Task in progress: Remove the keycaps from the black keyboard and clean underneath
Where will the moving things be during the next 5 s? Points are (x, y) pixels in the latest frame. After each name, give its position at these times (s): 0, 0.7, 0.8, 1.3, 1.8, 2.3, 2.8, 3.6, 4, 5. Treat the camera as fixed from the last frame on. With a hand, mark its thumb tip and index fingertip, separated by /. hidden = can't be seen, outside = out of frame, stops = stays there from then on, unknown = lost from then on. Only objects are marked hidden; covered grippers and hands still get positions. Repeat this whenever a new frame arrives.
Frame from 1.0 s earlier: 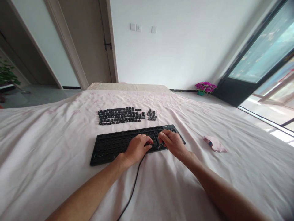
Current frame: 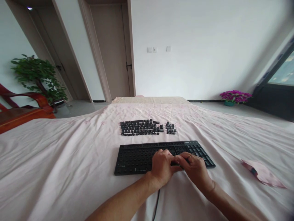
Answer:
black keyboard: (163, 157) (163, 157) (163, 157) (163, 157) (163, 157) (163, 157) (163, 157) (163, 157) (160, 159) (155, 157)
wire keycap puller: (184, 160) hidden hidden hidden (167, 146) hidden hidden hidden hidden hidden
black keycap: hidden hidden hidden hidden (163, 144) (160, 123) (156, 119) hidden hidden hidden
left hand: (183, 166)/(178, 164) (177, 164)/(176, 165) (178, 164)/(177, 166) (178, 161)/(175, 164) (167, 151)/(163, 143) (141, 136)/(141, 134) (127, 132)/(129, 135) (127, 134)/(129, 137) (126, 136)/(130, 137) (142, 151)/(139, 139)
right hand: (177, 158)/(181, 165) (179, 154)/(181, 165) (180, 153)/(182, 165) (178, 154)/(180, 165) (170, 145)/(165, 145) (163, 122)/(162, 123) (157, 119)/(157, 119) (172, 121)/(174, 125) (199, 141)/(204, 148) (192, 147)/(196, 157)

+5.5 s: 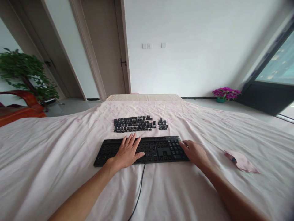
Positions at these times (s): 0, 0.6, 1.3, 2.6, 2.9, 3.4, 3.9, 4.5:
wire keycap puller: (182, 142) (196, 140) (183, 130) (176, 135) (172, 140) (172, 139) (171, 137) (170, 135)
left hand: (143, 153)/(141, 138) (166, 148)/(161, 136) (165, 148)/(162, 137) (165, 148)/(162, 137) (165, 148)/(162, 137) (173, 143)/(172, 142) (174, 141)/(172, 142) (166, 137)/(165, 128)
right hand: (180, 142)/(182, 148) (191, 137)/(188, 142) (177, 129)/(174, 129) (173, 133)/(173, 141) (167, 138)/(169, 144) (173, 134)/(172, 142) (177, 136)/(174, 142) (170, 134)/(168, 136)

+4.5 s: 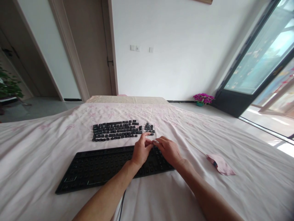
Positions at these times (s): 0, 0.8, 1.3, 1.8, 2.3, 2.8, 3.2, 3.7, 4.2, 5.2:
wire keycap puller: (156, 142) hidden hidden (165, 125) (166, 143) (163, 143) (162, 144) (165, 144) (164, 143) hidden
black keycap: (153, 142) (160, 126) (157, 124) stops
black keycap: hidden hidden hidden hidden hidden hidden hidden hidden (159, 144) (162, 124)
left hand: (152, 145)/(151, 134) (147, 152)/(148, 145) (148, 151)/(148, 144) (147, 152)/(148, 145) (151, 154)/(153, 149) (153, 151)/(155, 148) (153, 151)/(156, 148) (161, 147)/(160, 149) (158, 146)/(159, 141) (151, 143)/(154, 141)
right hand: (156, 141)/(154, 143) (162, 125)/(161, 125) (158, 124)/(157, 123) (163, 117)/(159, 125) (163, 139)/(162, 143) (160, 140)/(159, 145) (159, 142)/(158, 148) (163, 140)/(162, 150) (165, 140)/(161, 144) (164, 123)/(164, 124)

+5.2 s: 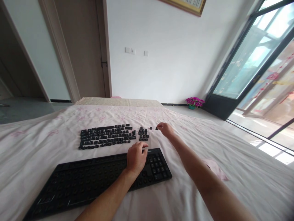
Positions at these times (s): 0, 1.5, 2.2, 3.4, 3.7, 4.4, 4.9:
black keycap: hidden hidden hidden hidden hidden (152, 146) (159, 129)
left hand: (145, 149)/(148, 147) (150, 153)/(153, 153) (152, 155)/(154, 154) (161, 152)/(158, 155) (157, 153)/(158, 149) (154, 149)/(148, 138) (152, 152)/(154, 144)
right hand: (158, 127)/(158, 128) (161, 147)/(158, 148) (160, 148)/(158, 152) (165, 145)/(161, 153) (164, 146)/(158, 152) (154, 146)/(153, 145) (161, 129)/(160, 130)

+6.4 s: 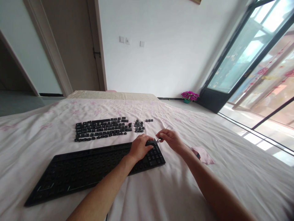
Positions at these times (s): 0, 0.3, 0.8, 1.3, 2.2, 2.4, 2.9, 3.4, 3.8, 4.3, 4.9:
wire keycap puller: (159, 139) (158, 140) (155, 140) (160, 137) (163, 137) (167, 133) (163, 141) (162, 132) (162, 126) (162, 119) (150, 143)
black keycap: hidden hidden hidden hidden (153, 142) (152, 142) (154, 143) (158, 122) (155, 119) stops
left hand: (151, 147)/(154, 141) (152, 146)/(154, 142) (152, 146)/(151, 143) (152, 146)/(154, 141) (155, 145)/(153, 143) (156, 145)/(154, 143) (158, 147)/(156, 142) (141, 150)/(142, 142) (137, 149)/(139, 142) (137, 149)/(139, 142) (139, 151)/(141, 144)
right hand: (159, 133)/(157, 137) (156, 137)/(156, 141) (152, 140)/(151, 142) (158, 137)/(156, 141) (162, 133)/(158, 141) (166, 129)/(162, 135) (158, 145)/(157, 145) (160, 122)/(159, 123) (157, 120)/(156, 119) (160, 113)/(156, 119) (152, 137)/(148, 139)

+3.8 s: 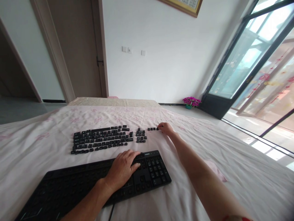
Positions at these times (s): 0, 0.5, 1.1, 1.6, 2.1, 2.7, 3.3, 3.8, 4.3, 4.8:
wire keycap puller: (166, 137) (165, 129) (154, 159) (153, 159) (153, 158) (152, 158) (154, 157) (158, 159) (155, 162) (150, 153)
left hand: (139, 164)/(141, 155) (138, 164)/(140, 155) (141, 166)/(143, 158) (142, 166)/(144, 158) (142, 166)/(144, 159) (142, 166)/(143, 159) (150, 169)/(147, 163) (149, 167)/(148, 164) (149, 164)/(148, 162) (144, 159)/(143, 151)
right hand: (160, 129)/(158, 128) (163, 122)/(159, 128) (155, 151)/(151, 153) (152, 157)/(150, 161) (150, 160)/(150, 164) (150, 158)/(148, 162) (151, 154)/(149, 165) (157, 154)/(153, 164) (155, 158)/(150, 166) (152, 151)/(148, 153)

